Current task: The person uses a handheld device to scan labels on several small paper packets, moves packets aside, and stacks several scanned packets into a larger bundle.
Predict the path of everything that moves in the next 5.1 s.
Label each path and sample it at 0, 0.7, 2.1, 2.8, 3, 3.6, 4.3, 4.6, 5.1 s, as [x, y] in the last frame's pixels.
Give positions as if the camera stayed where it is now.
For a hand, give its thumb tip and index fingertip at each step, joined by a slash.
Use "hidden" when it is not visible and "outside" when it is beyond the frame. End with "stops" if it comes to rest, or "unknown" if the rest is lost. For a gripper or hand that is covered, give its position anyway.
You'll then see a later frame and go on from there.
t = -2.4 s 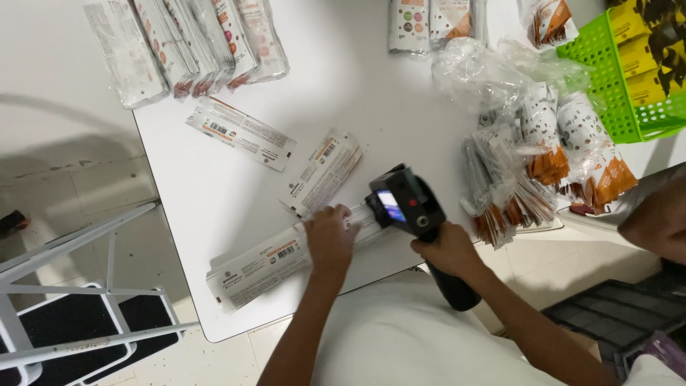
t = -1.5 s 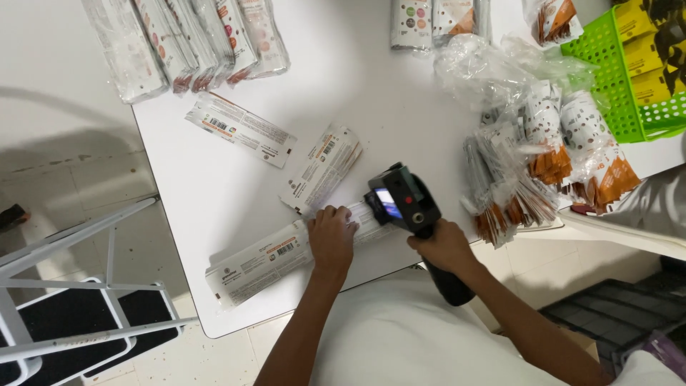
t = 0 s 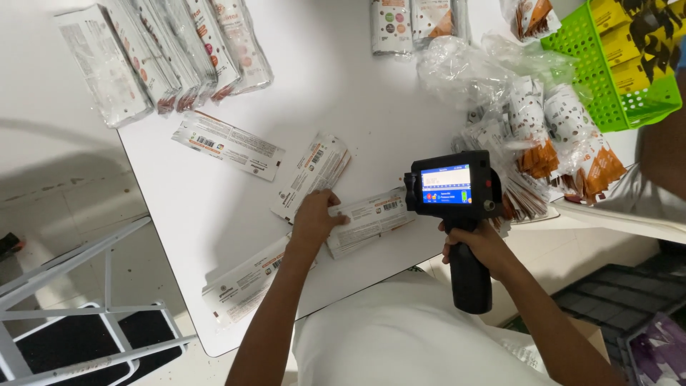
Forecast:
black handheld label printer: [461, 209] [402, 212] [433, 208] [440, 205] [407, 211] [455, 197] [453, 203] [403, 208] [441, 200]
white barcode packet: hidden [354, 226] [321, 173] [317, 169] hidden hidden hidden hidden hidden
white barcode packet: hidden hidden [362, 218] [338, 188] [319, 178] hidden hidden hidden hidden
white barcode packet: hidden hidden hidden hidden [359, 223] [319, 178] [317, 175] hidden hidden
white barcode packet: hidden hidden hidden hidden hidden [369, 217] [359, 199] [313, 169] hidden
white barcode packet: hidden hidden hidden hidden hidden hidden hidden [358, 222] [333, 175]
left hand: [346, 220]/[338, 205] [343, 217]/[335, 208] [328, 189]/[317, 180] [315, 191]/[308, 183] [353, 215]/[342, 203] [348, 203]/[337, 185] [330, 204]/[325, 203] [350, 216]/[342, 209] [316, 196]/[308, 186]
right hand: [445, 239]/[440, 233] [395, 243]/[403, 250] [414, 234]/[423, 243] [419, 228]/[430, 245] [399, 241]/[406, 247] [432, 222]/[441, 227] [427, 226]/[436, 237] [393, 238]/[402, 245] [424, 226]/[432, 233]

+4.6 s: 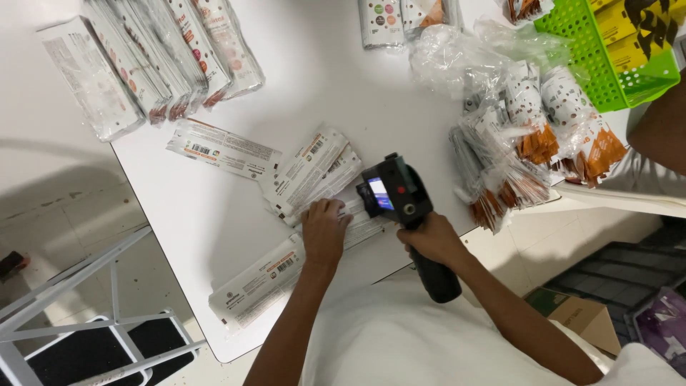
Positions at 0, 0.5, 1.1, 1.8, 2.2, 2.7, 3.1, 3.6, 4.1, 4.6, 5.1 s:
black handheld label printer: [404, 204] [442, 194] [444, 192] [451, 188] [458, 189] [400, 206] [456, 187] [397, 207] [456, 185] [397, 206] [451, 186]
white barcode packet: [359, 220] [331, 175] [317, 165] hidden hidden hidden hidden hidden hidden hidden hidden
white barcode packet: hidden [368, 217] [343, 185] [316, 177] hidden hidden hidden hidden hidden hidden hidden
white barcode packet: hidden hidden hidden [373, 212] [372, 209] [313, 173] hidden hidden hidden hidden hidden
white barcode packet: hidden hidden hidden hidden hidden [362, 224] [373, 212] [313, 176] hidden hidden hidden
left hand: [351, 215]/[343, 207] [316, 197]/[306, 187] [321, 193]/[311, 190] [350, 219]/[344, 213] [346, 219]/[342, 218] [353, 220]/[343, 213] [350, 222]/[345, 221] [356, 220]/[348, 211] [349, 219]/[344, 216] stops
right hand: [396, 234]/[406, 241] [426, 221]/[434, 227] [428, 220]/[435, 226] [433, 215]/[441, 220] [439, 213]/[450, 221] [403, 238]/[411, 242] [439, 216]/[449, 222] [397, 238]/[404, 244] [440, 212]/[453, 221] [399, 239]/[406, 244] [437, 215]/[445, 221]

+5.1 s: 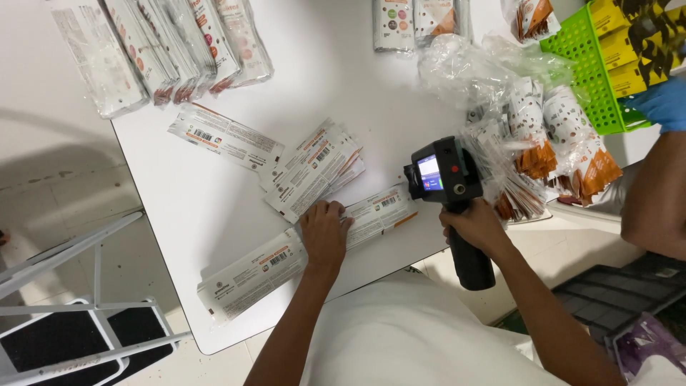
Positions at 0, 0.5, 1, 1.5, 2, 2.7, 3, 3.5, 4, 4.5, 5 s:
black handheld label printer: [451, 191] [414, 203] [443, 188] [416, 202] [440, 191] [435, 191] [449, 193] [415, 198] [456, 193] [407, 206] [446, 192]
white barcode packet: hidden hidden hidden [365, 222] [365, 211] [321, 181] hidden hidden hidden hidden hidden
white barcode packet: hidden hidden hidden hidden hidden [372, 216] [341, 182] [317, 182] hidden hidden hidden
left hand: [350, 218]/[341, 214] [354, 217]/[345, 209] [348, 216]/[347, 208] [354, 217]/[348, 212] [339, 208]/[335, 208] [349, 219]/[344, 211] [317, 195]/[307, 191] [350, 219]/[344, 214] stops
right hand: [436, 218]/[443, 225] [409, 233]/[417, 239] [431, 219]/[439, 225] [411, 231]/[419, 236] [424, 219]/[431, 225] [426, 221]/[432, 224] [430, 219]/[439, 223] [412, 230]/[418, 236] [438, 219]/[447, 229] [406, 238]/[413, 239] [432, 221]/[440, 226]

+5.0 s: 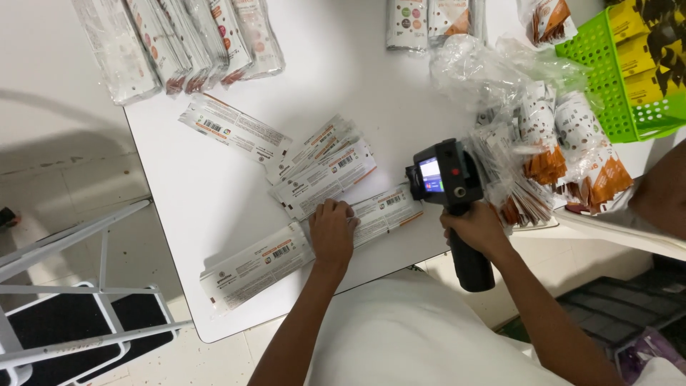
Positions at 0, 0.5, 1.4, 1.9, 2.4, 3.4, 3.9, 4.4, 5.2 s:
black handheld label printer: [452, 193] [458, 198] [468, 206] [463, 210] [463, 210] [440, 200] [440, 194] [454, 194] [463, 198]
pile of white barcode packets: [324, 176] [324, 176] [348, 150] stops
white barcode packet: hidden hidden [375, 218] [375, 218] [375, 218] [339, 176] [319, 175] hidden hidden
white barcode packet: hidden hidden hidden hidden hidden hidden [378, 215] [365, 204] [376, 210]
left hand: [355, 221]/[349, 215] [355, 220]/[347, 209] [349, 167]/[346, 145] [274, 159]/[261, 144] [253, 156]/[235, 129] [340, 195]/[328, 189] [357, 216]/[354, 215] [350, 206]/[345, 202] [435, 281]/[446, 270]
right hand: [437, 221]/[445, 227] [435, 221]/[446, 232] [447, 228]/[456, 239] [440, 233]/[450, 242] [446, 237]/[452, 244] [432, 233]/[438, 239] [430, 224]/[437, 233] [431, 219]/[443, 230] [433, 223]/[454, 211]

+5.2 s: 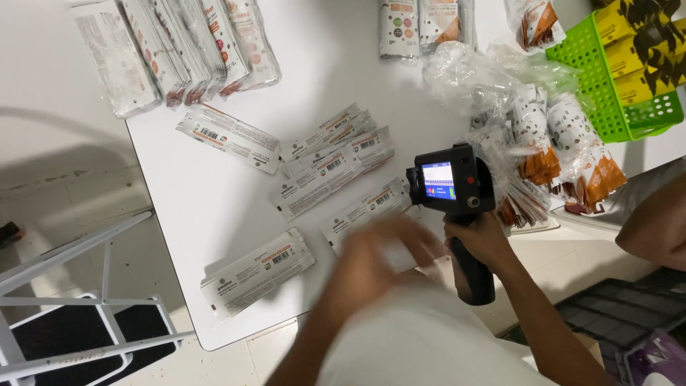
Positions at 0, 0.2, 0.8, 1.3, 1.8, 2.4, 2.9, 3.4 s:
black handheld label printer: [457, 199] [462, 201] [437, 208] [424, 195] [403, 213] [430, 203] [429, 196] [436, 202]
white barcode packet: [367, 211] [373, 213] [320, 178] hidden hidden hidden hidden hidden
white barcode packet: hidden hidden hidden hidden hidden [369, 220] [373, 217] [318, 175]
left hand: [425, 279]/[437, 269] [363, 210]/[343, 204] [347, 197]/[341, 188] [352, 217]/[350, 211] [358, 225]/[352, 216] [349, 215]/[343, 208] [357, 227]/[350, 214] [341, 200]/[345, 200]
right hand: [428, 225]/[449, 213] [439, 224]/[451, 233] [430, 236]/[439, 245] [417, 225]/[425, 229] [400, 245]/[406, 249] [424, 232]/[429, 238] [426, 227]/[430, 230] [434, 236]/[433, 236]

